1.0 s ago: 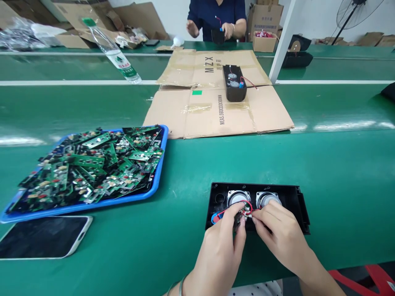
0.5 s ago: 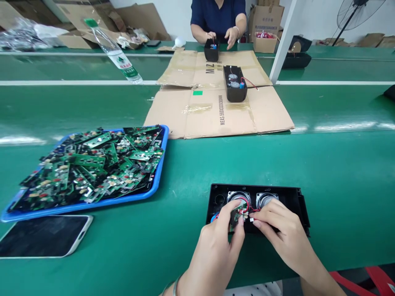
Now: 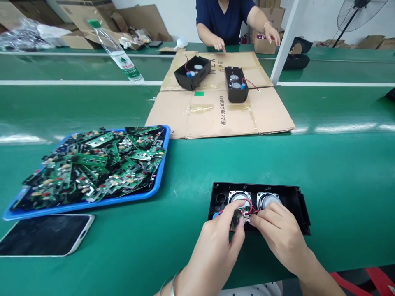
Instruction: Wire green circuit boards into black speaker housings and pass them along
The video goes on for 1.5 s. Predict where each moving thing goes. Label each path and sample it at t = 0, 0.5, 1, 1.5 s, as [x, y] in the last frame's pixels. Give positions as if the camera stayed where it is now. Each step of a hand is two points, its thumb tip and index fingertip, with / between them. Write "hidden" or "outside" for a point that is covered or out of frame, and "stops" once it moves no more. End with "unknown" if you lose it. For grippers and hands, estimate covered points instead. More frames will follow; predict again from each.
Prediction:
green circuit board: [239, 216] [240, 216] [245, 220] [249, 226]
left hand: [240, 218]/[248, 205] [240, 216]/[247, 202] [242, 223]/[253, 212] [245, 230]/[262, 220]
right hand: [255, 223]/[249, 220] [254, 223]/[249, 221] [254, 222]/[251, 224] [257, 218]/[258, 226]

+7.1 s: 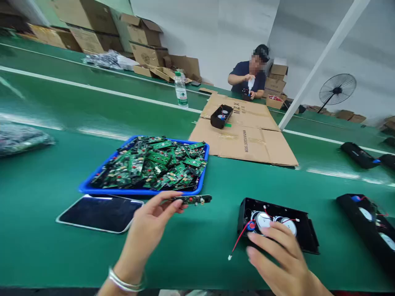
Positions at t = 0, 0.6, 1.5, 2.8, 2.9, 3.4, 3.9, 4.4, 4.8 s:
green circuit board: [190, 200] [219, 222] [230, 226] [240, 236] [241, 237] [256, 261] [264, 224] [265, 220] [264, 224]
left hand: [184, 202]/[180, 195] [208, 232]/[207, 212] [228, 213]/[218, 218] [253, 257]/[243, 232] [252, 258]/[244, 233] [259, 267]/[254, 249] [270, 230]/[260, 223] [267, 223]/[263, 219] [267, 223]/[267, 212]
right hand: [259, 258]/[249, 252] [246, 233]/[241, 232] [247, 226]/[244, 227] [254, 242]/[246, 238] [254, 241]/[246, 237] [308, 224]/[308, 222] [290, 220]/[283, 219] [282, 223]/[278, 227] [276, 230]/[275, 236]

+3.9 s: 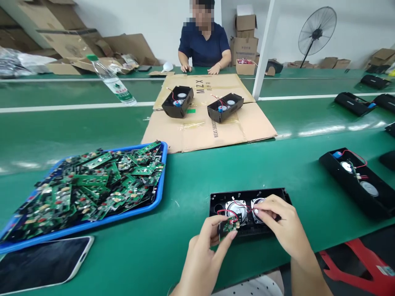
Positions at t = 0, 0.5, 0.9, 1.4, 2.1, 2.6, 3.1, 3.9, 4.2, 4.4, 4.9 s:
green circuit board: [230, 224] [230, 220] [233, 221] [239, 222] [237, 224] [225, 225] [234, 215] [240, 219] [240, 222] [241, 222] [229, 215]
left hand: [235, 231]/[227, 223] [232, 224]/[229, 218] [234, 221]/[235, 207] [236, 227]/[243, 217] [235, 226]/[244, 222] [229, 226]/[230, 218] [236, 221]/[230, 214] [239, 224]/[242, 217] [237, 228]/[243, 226] [239, 231]/[244, 228] [230, 220]/[229, 211]
right hand: [260, 211]/[254, 210] [251, 216]/[248, 221] [247, 224]/[248, 230] [244, 222]/[243, 228] [245, 222]/[243, 226] [241, 210]/[232, 212] [262, 218]/[254, 215] [250, 215]/[251, 223] [249, 216]/[246, 206] [249, 216]/[245, 213] [256, 214]/[251, 196]

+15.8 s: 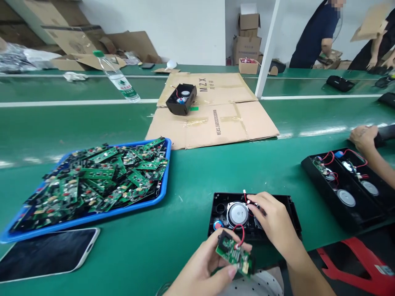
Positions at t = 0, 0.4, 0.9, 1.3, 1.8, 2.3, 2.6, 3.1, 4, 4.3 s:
green circuit board: [234, 252] [235, 218] [236, 220] [239, 221] [236, 221] [233, 225] [231, 221] [234, 214] [238, 224] [237, 222]
left hand: [239, 265]/[240, 244] [240, 224]/[239, 208] [239, 226]/[242, 211] [240, 229]/[244, 214] [241, 227]/[242, 212] [236, 225]/[245, 222] [235, 223]/[240, 215] [236, 222]/[235, 206] [238, 228]/[247, 216] [239, 226]/[244, 216]
right hand: [253, 204]/[247, 199] [260, 214]/[255, 219] [252, 220]/[250, 229] [252, 219]/[251, 229] [250, 221]/[246, 226] [247, 221]/[242, 216] [245, 219]/[243, 210] [266, 216]/[260, 211] [251, 218]/[252, 225] [250, 216]/[251, 222]

